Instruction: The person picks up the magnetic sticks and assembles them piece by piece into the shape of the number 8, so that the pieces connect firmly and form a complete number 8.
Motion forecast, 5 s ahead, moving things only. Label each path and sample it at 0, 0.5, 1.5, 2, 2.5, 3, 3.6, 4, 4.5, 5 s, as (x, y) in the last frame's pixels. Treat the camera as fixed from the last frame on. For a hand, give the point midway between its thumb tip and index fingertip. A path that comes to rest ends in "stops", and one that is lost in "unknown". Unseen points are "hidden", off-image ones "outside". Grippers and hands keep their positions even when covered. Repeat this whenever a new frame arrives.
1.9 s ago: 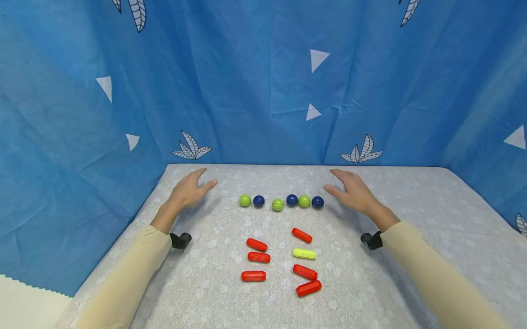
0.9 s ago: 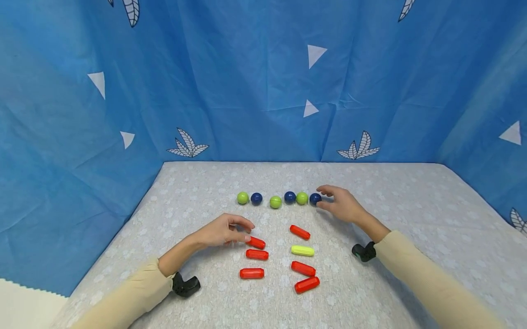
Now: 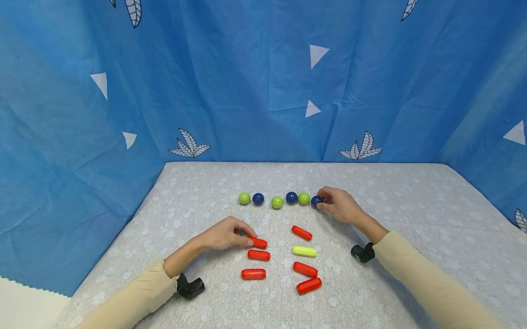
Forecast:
dark blue ball: (317, 201) (309, 203) (283, 226) stops
red magnetic stick: (257, 242) (258, 241) (257, 243) (257, 240) (266, 225) stops
left hand: (253, 244) (254, 242) (254, 241) (255, 240) (262, 227) (265, 227) (263, 227) (247, 200) (244, 197) (244, 202)
right hand: (318, 203) (309, 205) (281, 229) stops

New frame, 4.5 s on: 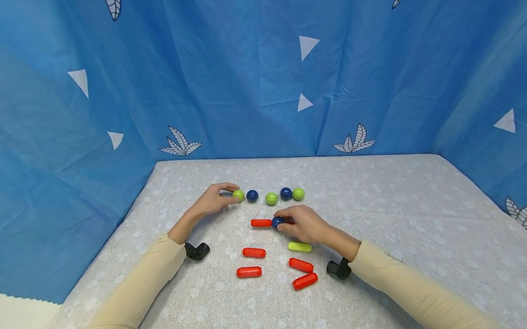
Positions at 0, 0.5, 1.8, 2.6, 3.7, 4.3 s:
lime green ball: (238, 196) (236, 200) (246, 221) stops
left hand: (238, 195) (238, 200) (247, 224) (246, 223) (255, 255) (253, 250)

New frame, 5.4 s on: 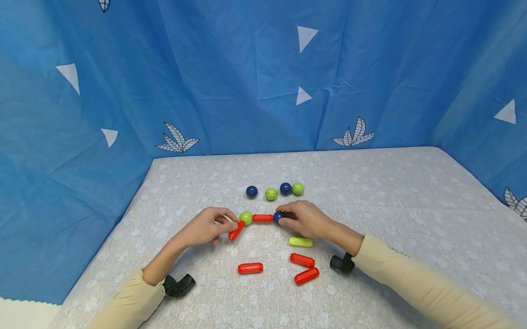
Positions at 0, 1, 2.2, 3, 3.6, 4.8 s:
dark blue ball: (252, 192) (252, 192) (252, 192) (252, 192) (252, 192) (237, 201)
left hand: (235, 228) (243, 228) (249, 246) (254, 248) (245, 189) (237, 201)

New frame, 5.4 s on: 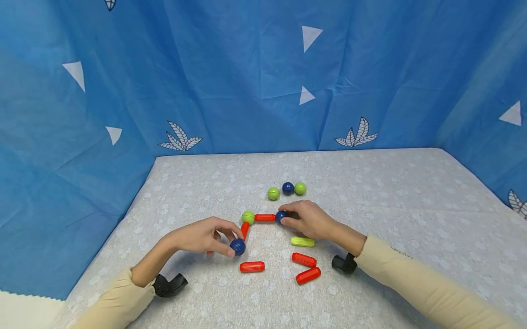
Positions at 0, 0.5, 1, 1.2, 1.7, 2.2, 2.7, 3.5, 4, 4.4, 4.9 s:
yellow magnetic stick: (303, 241) (303, 241) (303, 241) (303, 241) (303, 241) (303, 241) (303, 241) (302, 240) (302, 240) (300, 241) (279, 245)

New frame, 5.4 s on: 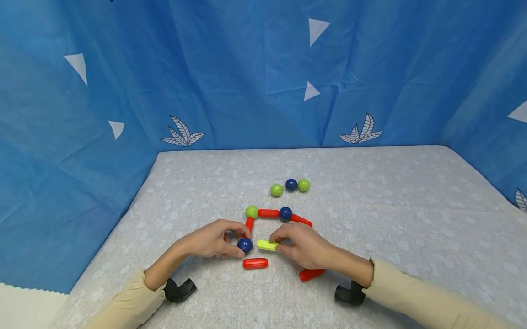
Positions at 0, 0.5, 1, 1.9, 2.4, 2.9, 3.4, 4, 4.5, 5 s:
lime green ball: (304, 186) (304, 186) (304, 186) (304, 186) (303, 185) (303, 186) (306, 187) (288, 232) (286, 246) (283, 248)
right hand: (271, 250) (268, 252) (268, 251) (303, 190) (303, 184) (303, 186) (306, 188) (288, 235) (284, 251) (283, 253)

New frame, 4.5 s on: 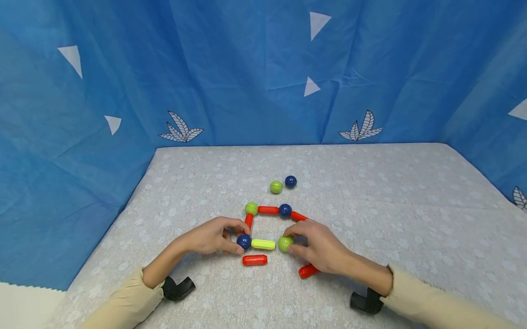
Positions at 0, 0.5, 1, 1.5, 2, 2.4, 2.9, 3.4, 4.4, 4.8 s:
red magnetic stick: (300, 218) (300, 218) (300, 218) (300, 218) (300, 220) (296, 221) (292, 223) (291, 226) (288, 227) (286, 227)
right hand: (285, 248) (283, 251) (283, 250) (293, 230) (300, 223) (296, 221) (289, 222) (286, 227) stops

